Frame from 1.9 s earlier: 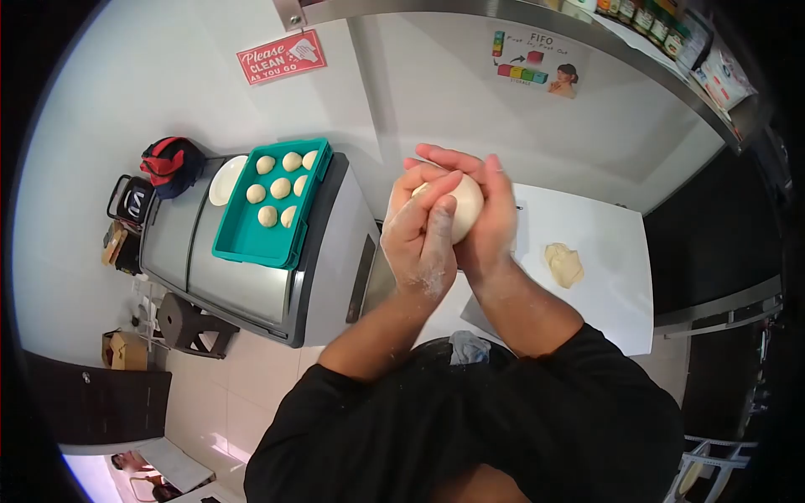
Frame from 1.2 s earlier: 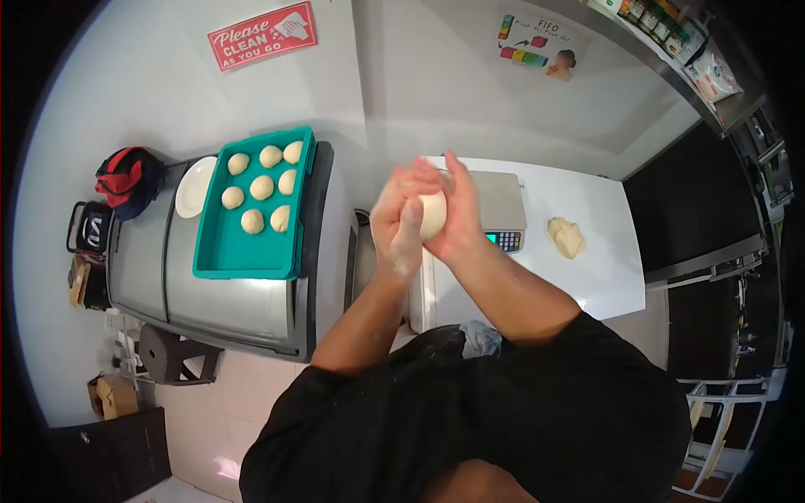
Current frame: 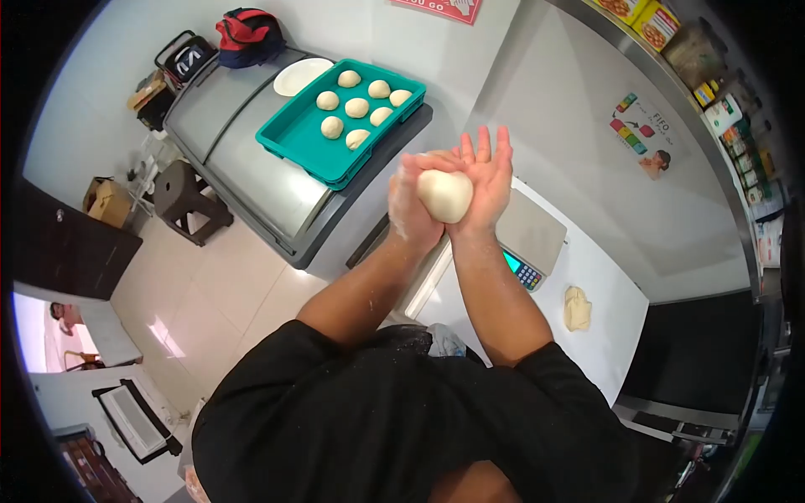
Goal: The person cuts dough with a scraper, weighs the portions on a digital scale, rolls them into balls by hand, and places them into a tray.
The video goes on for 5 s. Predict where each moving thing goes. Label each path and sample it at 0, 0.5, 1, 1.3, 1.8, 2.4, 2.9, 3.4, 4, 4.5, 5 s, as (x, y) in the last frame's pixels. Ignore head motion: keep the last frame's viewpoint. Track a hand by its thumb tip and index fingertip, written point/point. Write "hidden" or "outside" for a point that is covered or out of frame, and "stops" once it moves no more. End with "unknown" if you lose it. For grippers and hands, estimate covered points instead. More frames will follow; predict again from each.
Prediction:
smooth dough ball: (445, 195) (337, 89) (313, 101) (301, 108) (311, 115) (303, 120) stops
metal dough scraper: (499, 312) (499, 312) (499, 312) (499, 312) (499, 312) (499, 312) (499, 304) (579, 339) (590, 287) (594, 319) (583, 314)
left hand: (396, 167)/(450, 153) (306, 83)/(344, 65) (287, 97)/(306, 91) (288, 103)/(290, 101) (307, 124)/(308, 106) (358, 111)/(358, 86) (471, 195)/(486, 192) (566, 299)/(579, 295) (566, 305)/(570, 293) (535, 231)/(537, 211) (553, 324)/(557, 318)
right hand: (513, 146)/(483, 124) (369, 64)/(354, 57) (334, 58)/(350, 56) (337, 81)/(341, 83) (350, 101)/(347, 107) (374, 103)/(366, 104) (507, 284)/(522, 281) (581, 343)/(580, 346) (583, 302)/(591, 298) (598, 325)/(605, 324) (587, 329)/(589, 317)

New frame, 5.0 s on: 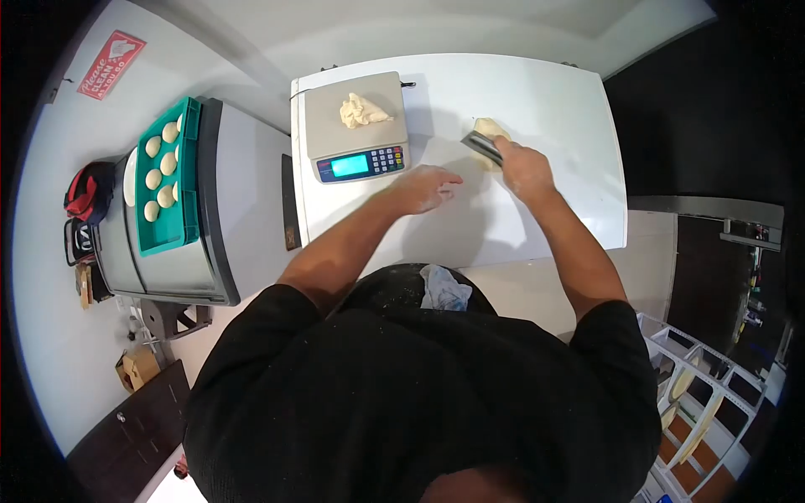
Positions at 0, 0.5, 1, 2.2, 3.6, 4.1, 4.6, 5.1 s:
metal dough scraper: (487, 150) (522, 156) (505, 146) (516, 174) (510, 132) (543, 162) (463, 192) (414, 209)
left hand: (449, 191)/(454, 177) (420, 124)/(410, 102) (431, 134)/(429, 117) (317, 120)/(329, 101) (467, 155)/(466, 150) (457, 178)/(466, 177) (337, 128)/(342, 120) (280, 172)/(284, 160)
right hand: (507, 164)/(500, 146) (528, 163)/(534, 151) (523, 157)/(530, 142) (523, 180)/(526, 172) (516, 134)/(523, 125) (551, 166)/(557, 159) (478, 193)/(482, 182) (436, 188)/(438, 179)

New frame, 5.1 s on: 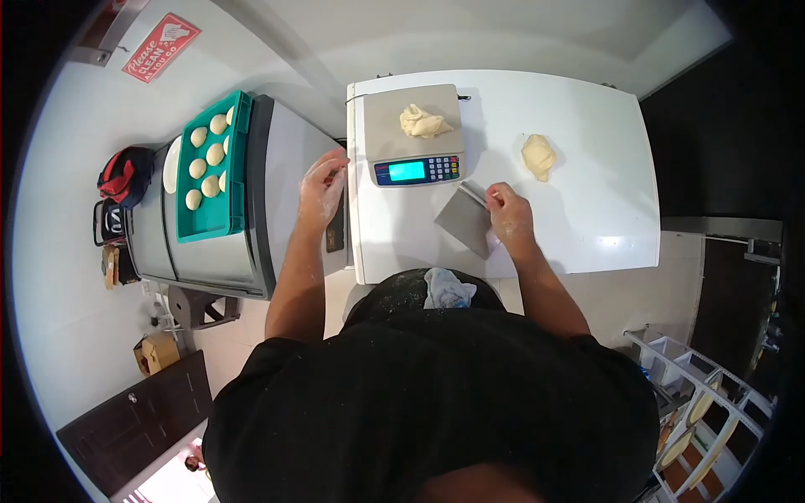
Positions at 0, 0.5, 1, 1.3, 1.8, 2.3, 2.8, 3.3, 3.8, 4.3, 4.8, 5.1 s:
pale dough portion: (423, 122) (423, 122) (423, 122) (418, 120) (414, 121) (419, 121) (431, 116) (421, 108) (411, 142) (352, 149) (344, 141) (339, 136)
left hand: (343, 169)/(347, 159) (341, 196)/(349, 186) (323, 205)/(329, 195) (322, 205)/(328, 195) (330, 243)/(333, 233) (336, 196)/(341, 187) (404, 117)/(403, 112) (385, 84)/(423, 93) (382, 126)/(379, 118) (279, 120)/(290, 123) (292, 139)/(302, 148) (305, 124)/(300, 133)
right hand: (491, 198)/(493, 190) (456, 184)/(458, 177) (446, 180)/(449, 174) (414, 126)/(412, 108) (416, 125)/(410, 110) (424, 122)/(416, 107) (444, 119)/(437, 103) (429, 104)/(414, 84) (435, 109)/(424, 102) (359, 101)/(340, 109) (344, 109)/(330, 113) (337, 100)/(309, 121)

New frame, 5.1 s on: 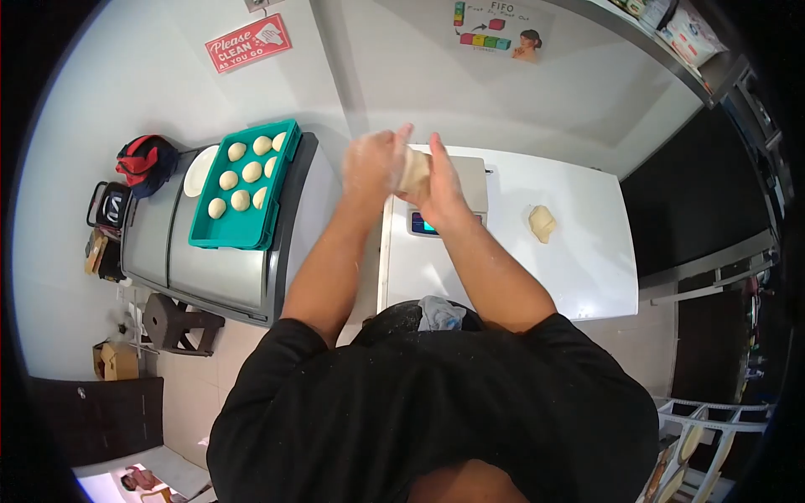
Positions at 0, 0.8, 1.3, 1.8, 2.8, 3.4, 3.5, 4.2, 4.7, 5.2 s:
pale dough portion: (413, 172) (423, 169) (440, 179) (422, 179) (388, 144) (365, 140) (342, 149) (398, 178) (420, 140) (421, 183)
left hand: (419, 145)/(402, 154) (395, 151)/(412, 155) (412, 132)/(442, 153) (399, 143)/(407, 144) (342, 125)/(366, 124) (319, 114)/(339, 93) (318, 177)/(338, 117) (383, 155)/(403, 139) (393, 130)/(395, 91) (399, 175)/(421, 142)
right hand: (435, 139)/(404, 149) (445, 156)/(422, 153) (477, 132)/(444, 125) (459, 159)/(434, 146) (423, 140)/(378, 125) (402, 90)/(368, 63) (384, 111)/(338, 82) (448, 122)/(415, 110) (475, 125)/(411, 98) (478, 127)/(438, 101)

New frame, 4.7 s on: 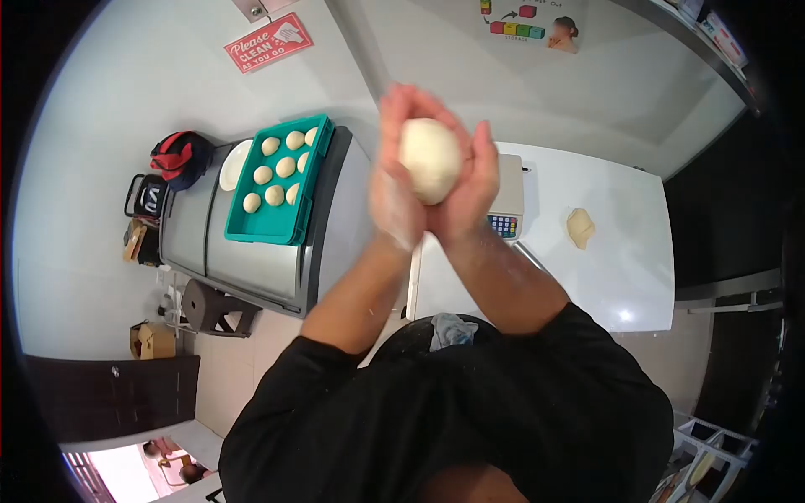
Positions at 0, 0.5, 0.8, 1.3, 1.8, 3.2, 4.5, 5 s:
pale dough portion: (429, 160) (437, 201) (452, 196) (437, 221) (400, 213) (229, 215) (292, 226) (286, 225)
left hand: (391, 157)/(403, 103) (409, 198)/(439, 154) (437, 182)/(454, 166) (415, 206)/(437, 153) (333, 232)/(361, 177) (200, 229)/(211, 203) (285, 216)/(288, 215) (280, 230)/(290, 214)
right hand: (492, 141)/(420, 110) (500, 138)/(459, 106) (495, 132)/(435, 112) (484, 164)/(427, 142) (445, 144)/(407, 113) (228, 163)/(233, 167) (327, 199)/(336, 201) (322, 211)/(329, 211)

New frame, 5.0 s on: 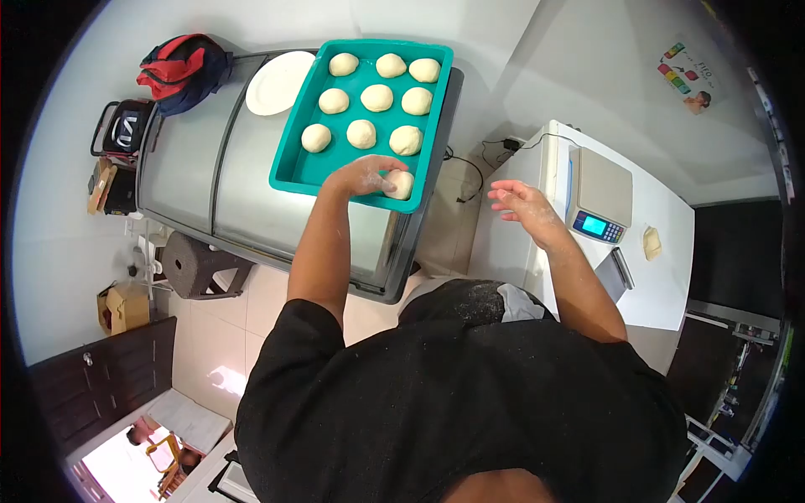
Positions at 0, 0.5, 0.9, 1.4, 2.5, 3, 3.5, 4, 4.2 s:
yellowish dough lump: (652, 243) (652, 243) (652, 243) (650, 236) (630, 198) stops
metal dough scraper: (613, 274) (613, 274) (613, 274) (613, 274) (611, 277) (640, 219) (616, 184) (644, 247) (648, 258)
left hand: (394, 191)/(406, 168) (497, 195)/(513, 167) (610, 176)/(615, 160) (643, 256)/(642, 247) (611, 249)/(606, 240) (613, 226)/(609, 216) (604, 203)/(600, 192) (645, 234)/(651, 221) (631, 222)/(632, 213)
right hand: (502, 190)/(494, 186) (525, 208)/(511, 203) (665, 240)/(654, 217) (643, 240)/(654, 234) (621, 275)/(623, 266) (646, 229)/(649, 220) (623, 202)/(624, 188) (648, 252)/(644, 241) (649, 265)/(648, 255)

